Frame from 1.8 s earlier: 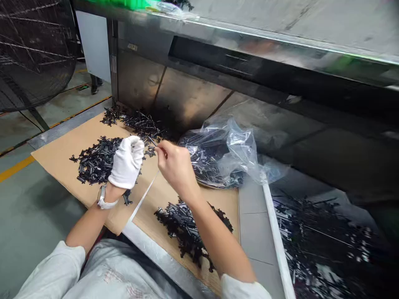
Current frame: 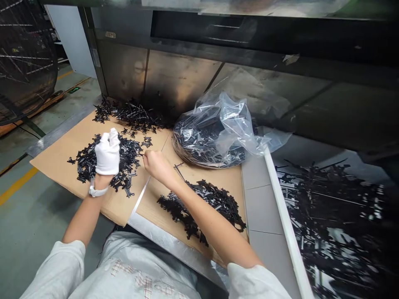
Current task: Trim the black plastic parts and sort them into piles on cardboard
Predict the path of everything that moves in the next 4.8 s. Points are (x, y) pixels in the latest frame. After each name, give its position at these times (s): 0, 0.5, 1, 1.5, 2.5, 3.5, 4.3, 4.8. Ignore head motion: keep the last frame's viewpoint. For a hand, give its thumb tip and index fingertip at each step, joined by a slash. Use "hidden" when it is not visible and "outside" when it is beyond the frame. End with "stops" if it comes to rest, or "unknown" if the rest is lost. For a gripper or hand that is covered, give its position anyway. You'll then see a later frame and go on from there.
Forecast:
black plastic sprue with parts: (141, 155) (171, 157) stops
black plastic sprue with parts: hidden hidden (165, 101) (170, 86) (147, 145) (147, 161) (151, 181) (158, 170)
left hand: (111, 130)/(115, 141) (111, 143)/(108, 138) (105, 141)/(104, 127) (111, 134)/(106, 132) (133, 132)/(137, 141) (124, 156)/(133, 159) (140, 161)/(140, 168) (126, 153)/(123, 158)
right hand: (145, 157)/(146, 161) (165, 140)/(167, 137) (165, 106)/(168, 102) (181, 85)/(175, 85) (159, 140)/(157, 135) (160, 154)/(162, 152) (163, 161)/(165, 161) (171, 157)/(174, 157)

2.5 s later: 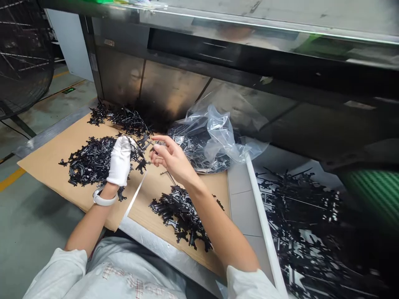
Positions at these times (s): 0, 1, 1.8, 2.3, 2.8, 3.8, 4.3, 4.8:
black plastic sprue with parts: (141, 149) (140, 165) (144, 184) (151, 173) (141, 177) (135, 168) (126, 159) (123, 151)
left hand: (128, 136)/(132, 144) (118, 159)/(127, 162) (134, 165)/(133, 171) (121, 157)/(117, 161) (127, 163)/(129, 162) unknown
right hand: (152, 145)/(151, 140) (153, 159)/(155, 156) (156, 165)/(158, 165) (163, 162)/(166, 161) (151, 158)/(151, 156) (145, 144)/(136, 160) (130, 142)/(134, 155) (129, 133)/(130, 150)

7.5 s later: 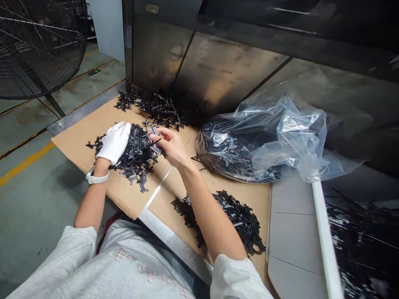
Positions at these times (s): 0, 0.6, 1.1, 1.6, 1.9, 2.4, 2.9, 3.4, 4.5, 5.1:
black plastic sprue with parts: (150, 139) (144, 138) (139, 137) (141, 143) (139, 141) (118, 137) (139, 137) (134, 150) (200, 172) hidden
left hand: (127, 127)/(130, 128) (125, 123)/(131, 128) (135, 124)/(136, 137) (134, 127)/(142, 130) (132, 125)/(140, 132) (116, 117)/(123, 124) (123, 130)/(132, 122) (122, 131)/(128, 137) (205, 160)/(200, 156) (142, 146)/(140, 146)
right hand: (146, 134)/(150, 137) (142, 134)/(146, 135) (138, 135)/(141, 136) (148, 123)/(145, 143) (142, 125)/(146, 142) (144, 134)/(147, 142) (134, 138)/(138, 144) (133, 142)/(141, 155) (190, 206)/(189, 203) (175, 111)/(180, 107)

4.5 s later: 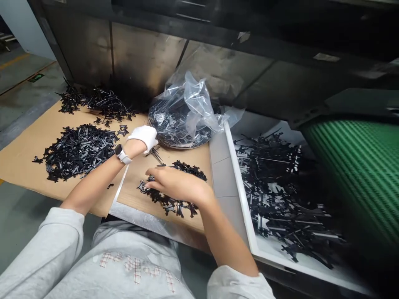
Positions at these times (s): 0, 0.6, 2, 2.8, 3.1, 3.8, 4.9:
black plastic sprue with parts: hidden (127, 108) (98, 130) (90, 141) (90, 134) (153, 145) hidden
black plastic sprue with parts: hidden hidden hidden hidden hidden (99, 104) (122, 110)
left hand: (156, 141)/(153, 138) (93, 145)/(94, 145) (81, 125)/(87, 139) (75, 133)/(81, 135) (81, 132)/(91, 135) (97, 92)/(97, 96) (123, 96)/(119, 98)
right hand: (148, 183)/(149, 181) (121, 104)/(126, 99) (91, 102)/(98, 125) (85, 135)/(88, 140) (83, 138)/(82, 133) (152, 148)/(154, 138) (131, 122)/(131, 116)

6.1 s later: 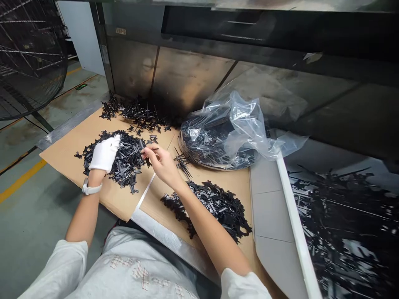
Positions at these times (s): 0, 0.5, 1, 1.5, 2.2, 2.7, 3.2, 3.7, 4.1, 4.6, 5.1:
black plastic sprue with parts: (147, 153) (141, 156) (134, 167) (162, 166) (186, 163) hidden hidden hidden hidden hidden hidden
black plastic sprue with parts: hidden hidden hidden hidden hidden (139, 111) (149, 102) (154, 99) (161, 105) (152, 113) (141, 139)
tangled bunch of black plastic sprues: (142, 115) (142, 115) (142, 115) (142, 115) (142, 115) (135, 115) (144, 118) (149, 115) (151, 113) (146, 114) (146, 114)
left hand: (118, 137)/(119, 149) (117, 139)/(112, 146) (136, 149)/(131, 160) (132, 146)/(127, 153) (112, 136)/(109, 140) (107, 136)/(110, 136) (103, 139)/(105, 141) (146, 135)/(139, 114) (146, 119)/(145, 100) (141, 108)/(139, 112) (138, 128)/(136, 136)
right hand: (144, 149)/(143, 156) (143, 162)/(140, 169) (139, 168)/(134, 174) (170, 162)/(166, 165) (193, 169)/(190, 172) (142, 109)/(143, 108) (153, 98)/(151, 101) (161, 90)/(159, 93) (164, 97)/(164, 98) (156, 107)/(156, 107) (146, 135)/(143, 138)

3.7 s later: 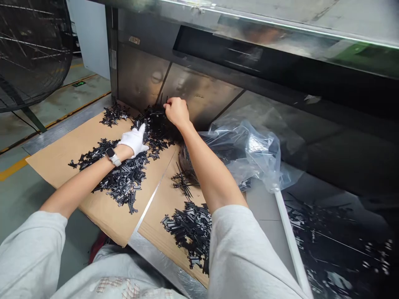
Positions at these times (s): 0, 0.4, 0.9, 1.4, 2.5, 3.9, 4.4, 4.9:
black plastic sprue with parts: (159, 110) (165, 117) (156, 125) (145, 153) (153, 177) (158, 194) (161, 199) (157, 196)
left hand: (147, 147)/(142, 123) (148, 129)/(149, 109) (147, 119)/(143, 122) (142, 141)/(140, 149) (140, 163)/(138, 169) (140, 171)/(146, 171) (151, 176)/(151, 183) (155, 180)/(145, 181)
right hand: (168, 102)/(164, 105) (169, 109)/(168, 110) (161, 119)/(161, 119) (152, 151)/(147, 153) (162, 165)/(158, 172) (178, 207)/(168, 216) (186, 201)/(171, 206) (174, 201)/(160, 203)

